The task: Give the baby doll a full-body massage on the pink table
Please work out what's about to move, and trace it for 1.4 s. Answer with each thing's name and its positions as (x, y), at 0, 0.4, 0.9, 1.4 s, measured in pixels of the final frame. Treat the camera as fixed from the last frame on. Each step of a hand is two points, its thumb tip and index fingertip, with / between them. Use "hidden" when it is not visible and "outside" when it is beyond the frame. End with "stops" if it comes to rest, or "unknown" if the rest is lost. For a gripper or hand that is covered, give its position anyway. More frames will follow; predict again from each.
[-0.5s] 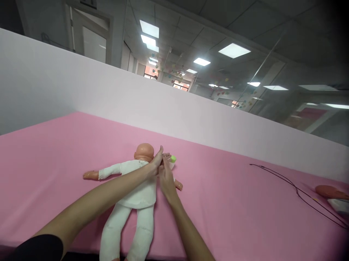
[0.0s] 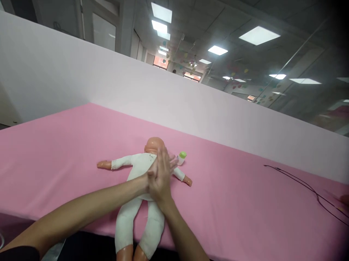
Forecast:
right hand: (154, 164)/(164, 146) (149, 169)/(157, 150) (157, 162)/(156, 158) (158, 163)/(155, 166)

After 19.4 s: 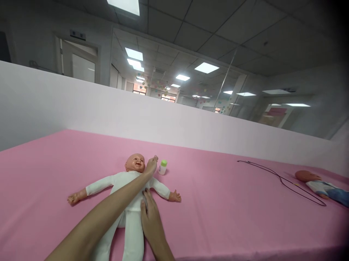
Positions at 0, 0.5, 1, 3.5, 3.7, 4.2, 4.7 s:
right hand: (144, 200)/(143, 190) (163, 165)/(161, 165) (161, 169)/(161, 161) (139, 154)/(139, 158) (139, 154)/(139, 158) (139, 154)/(139, 158) (137, 166)/(137, 154)

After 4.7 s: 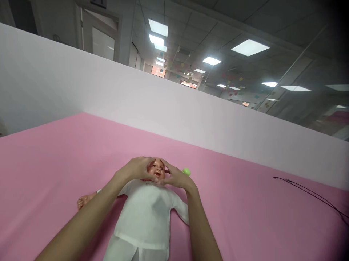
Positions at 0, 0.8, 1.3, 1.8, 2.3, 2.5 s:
left hand: (158, 177)/(154, 169) (150, 174)/(148, 170) (152, 180)/(148, 170) (148, 169)/(149, 170) unknown

